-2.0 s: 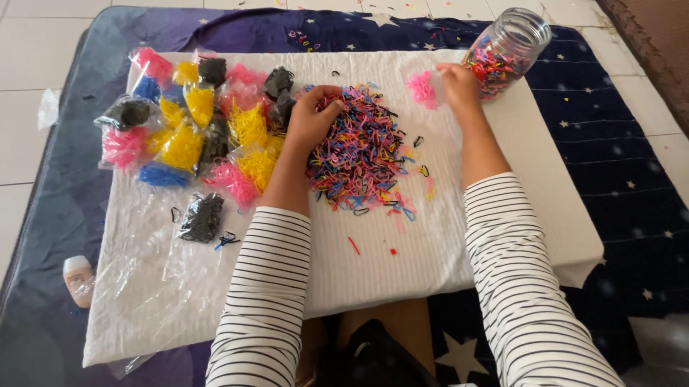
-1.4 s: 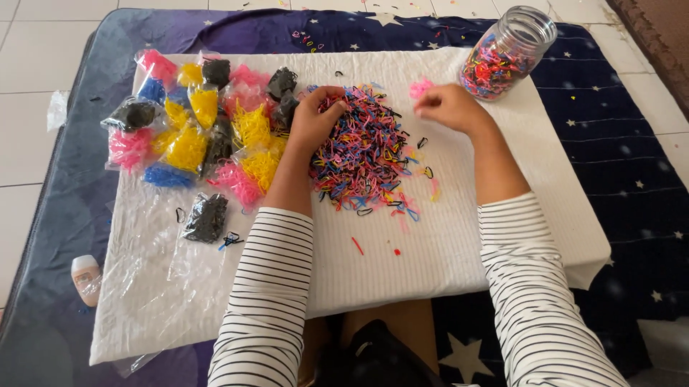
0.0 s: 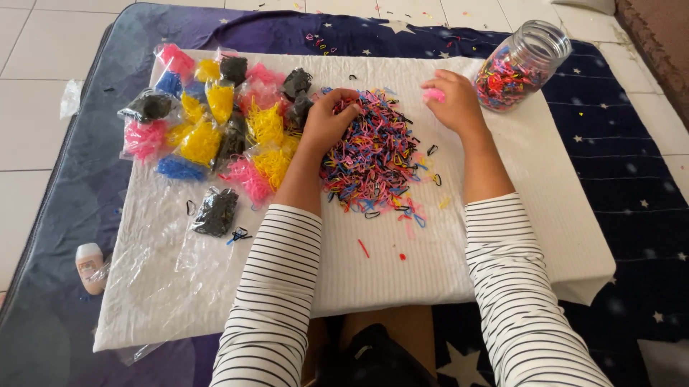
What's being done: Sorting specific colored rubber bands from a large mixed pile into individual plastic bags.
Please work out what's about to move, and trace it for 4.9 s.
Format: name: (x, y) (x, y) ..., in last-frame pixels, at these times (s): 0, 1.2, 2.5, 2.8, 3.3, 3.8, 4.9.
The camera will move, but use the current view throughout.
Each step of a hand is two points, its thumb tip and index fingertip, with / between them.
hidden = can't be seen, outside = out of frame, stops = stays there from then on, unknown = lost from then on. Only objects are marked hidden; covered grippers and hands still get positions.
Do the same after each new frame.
pink rubber band: hidden hidden (374, 112) (400, 103) (435, 96) hidden hidden
left hand: (357, 107)/(359, 96) (356, 106)/(357, 94) (356, 104)/(357, 93) (356, 107)/(356, 95) (357, 107)/(357, 95) (355, 107)/(355, 93) (356, 127)/(357, 63)
right hand: (425, 100)/(422, 85) (439, 96)/(437, 93) (380, 114)/(373, 113) (404, 104)/(395, 97) (441, 95)/(430, 94) (405, 90)/(401, 89) (368, 103)/(360, 100)

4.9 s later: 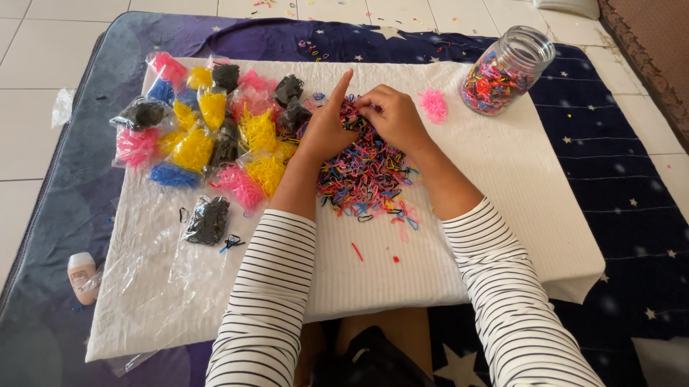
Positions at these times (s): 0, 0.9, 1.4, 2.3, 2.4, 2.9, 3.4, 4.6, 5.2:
left hand: (350, 132)/(351, 70) (347, 128)/(345, 76) (341, 125)/(339, 77) (333, 117)/(333, 84) (336, 113)/(334, 87) (338, 113)/(333, 86) (355, 119)/(348, 88) (344, 113)/(341, 95) (344, 112)/(342, 95)
right hand: (362, 108)/(354, 106) (434, 96)/(429, 85) (375, 98)/(366, 97) (349, 183)/(329, 153) (359, 164)/(335, 159) (376, 131)/(362, 121) (364, 141)/(359, 126) (367, 107)/(361, 104) (370, 113)/(363, 108)

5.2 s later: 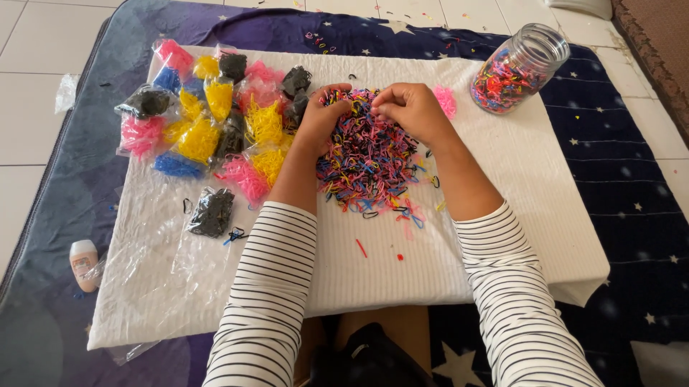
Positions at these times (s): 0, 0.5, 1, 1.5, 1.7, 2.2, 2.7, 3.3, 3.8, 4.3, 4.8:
pink rubber band: (375, 115) (436, 96) hidden hidden hidden hidden hidden hidden hidden hidden hidden
pink rubber band: hidden hidden hidden (374, 110) (381, 105) (434, 94) hidden hidden hidden hidden hidden
right hand: (378, 109)/(371, 104) (439, 93)/(434, 83) (393, 120)/(388, 113) (377, 111)/(374, 109) (386, 104)/(380, 101) (437, 94)/(434, 91) (425, 109)/(424, 102) (370, 133)/(371, 127) (422, 95)/(417, 93) (432, 100)/(428, 98) (370, 126)/(366, 123)

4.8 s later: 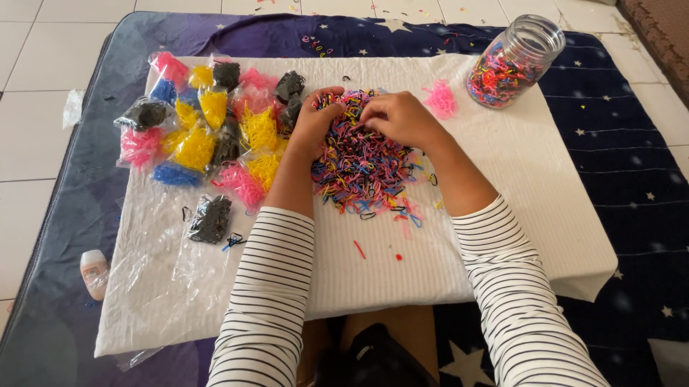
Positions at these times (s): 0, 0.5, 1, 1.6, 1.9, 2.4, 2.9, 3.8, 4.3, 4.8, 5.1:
pink rubber band: hidden hidden hidden hidden hidden hidden hidden (360, 112) (367, 113) (360, 104) (371, 96)
left hand: (347, 110)/(342, 92) (343, 108)/(339, 92) (344, 106)/(345, 93) (346, 104)/(346, 92) (347, 108)/(344, 92) (347, 109)/(344, 91) (347, 109)/(343, 92) (349, 110)/(345, 92) (348, 110)/(345, 92) (363, 115)/(357, 110) (358, 114)/(356, 117)
right hand: (365, 126)/(360, 124) (342, 126)/(344, 125) (426, 87)/(422, 96) (430, 98)/(426, 98) (374, 95)/(365, 88) (372, 102)/(366, 93) (384, 111)/(382, 109) (365, 111)/(361, 108) (371, 115)/(364, 108) (365, 104)/(360, 98) (374, 97)/(372, 95)

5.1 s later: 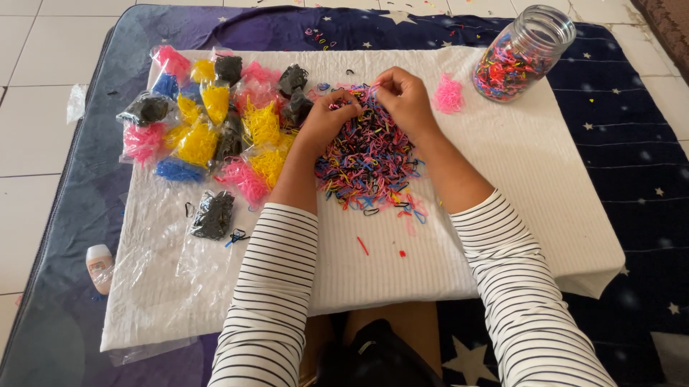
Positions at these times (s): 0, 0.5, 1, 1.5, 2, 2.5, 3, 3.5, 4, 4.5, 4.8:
pink rubber band: (372, 89) (362, 98) (366, 95) (412, 77) hidden hidden hidden hidden hidden hidden hidden
pink rubber band: hidden hidden hidden hidden hidden hidden hidden hidden (385, 105) (450, 80) hidden
right hand: (376, 90)/(374, 89) (364, 102)/(361, 96) (370, 100)/(364, 93) (412, 81)/(408, 84) (431, 97)/(429, 90) (370, 119)/(369, 107) (410, 82)/(410, 78) (401, 101)/(398, 100) (386, 108)/(382, 106) (453, 85)/(444, 81) (428, 92)/(425, 80)

